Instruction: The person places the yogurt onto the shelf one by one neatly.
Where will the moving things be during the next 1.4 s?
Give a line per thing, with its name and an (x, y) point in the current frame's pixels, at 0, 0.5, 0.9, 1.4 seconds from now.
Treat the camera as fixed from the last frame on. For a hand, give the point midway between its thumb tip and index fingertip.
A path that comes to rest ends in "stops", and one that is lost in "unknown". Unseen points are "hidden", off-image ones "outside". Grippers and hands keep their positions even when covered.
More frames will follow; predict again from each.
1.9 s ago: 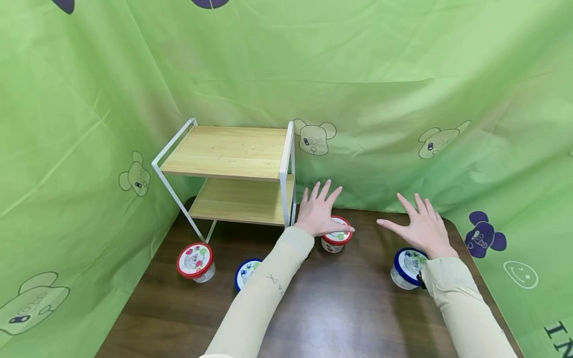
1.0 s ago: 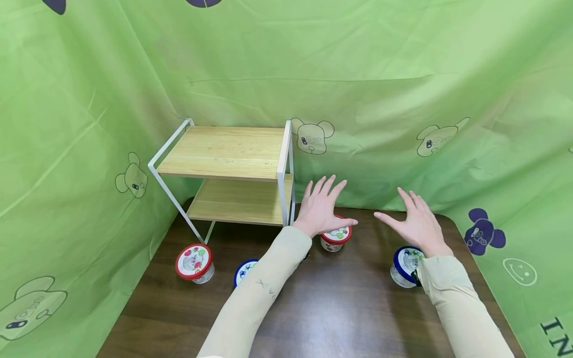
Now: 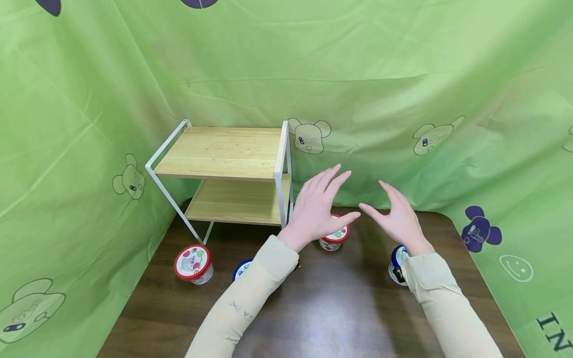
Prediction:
left hand: (361, 193) (343, 203) (297, 211) (226, 213)
right hand: (380, 193) (358, 182) (339, 172) (298, 168)

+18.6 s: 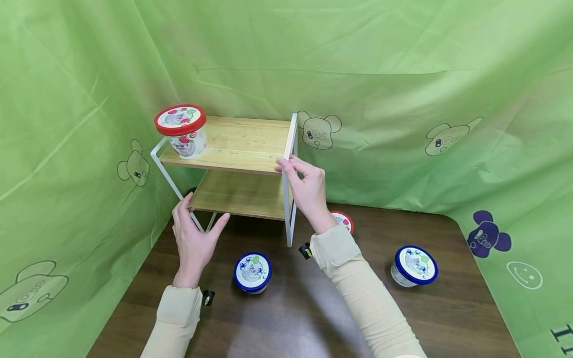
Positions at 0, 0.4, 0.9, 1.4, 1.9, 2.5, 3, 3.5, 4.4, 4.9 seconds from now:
left hand: (213, 205) (220, 217) (233, 231) (249, 246) (255, 254) (264, 267) stops

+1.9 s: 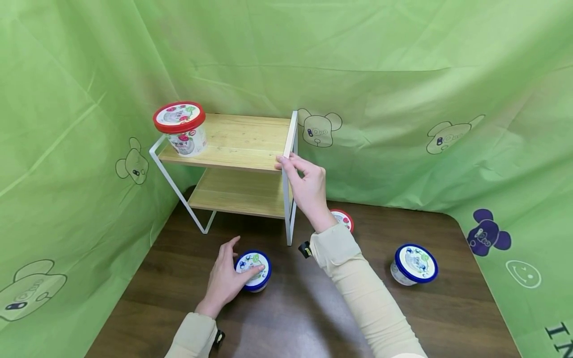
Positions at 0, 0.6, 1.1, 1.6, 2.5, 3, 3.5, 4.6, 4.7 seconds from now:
blue-lidded yogurt cup: (253, 271) (253, 271) (254, 271) (254, 270) (255, 269) (256, 269) (254, 266) (247, 256) (247, 255)
left hand: (255, 253) (263, 266) (263, 270) (262, 271) (264, 270) (264, 269) (260, 266) (252, 252) (251, 251)

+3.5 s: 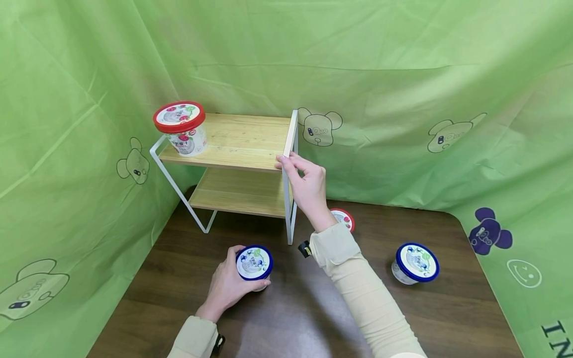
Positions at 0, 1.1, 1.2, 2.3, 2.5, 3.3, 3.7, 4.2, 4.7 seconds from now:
blue-lidded yogurt cup: (254, 266) (248, 255) (248, 255) (234, 245) (233, 245) (229, 240) (224, 235) (220, 231) (216, 225)
left hand: (260, 265) (252, 251) (251, 250) (237, 242) (236, 242) (232, 240) (228, 236) (224, 231) (219, 226)

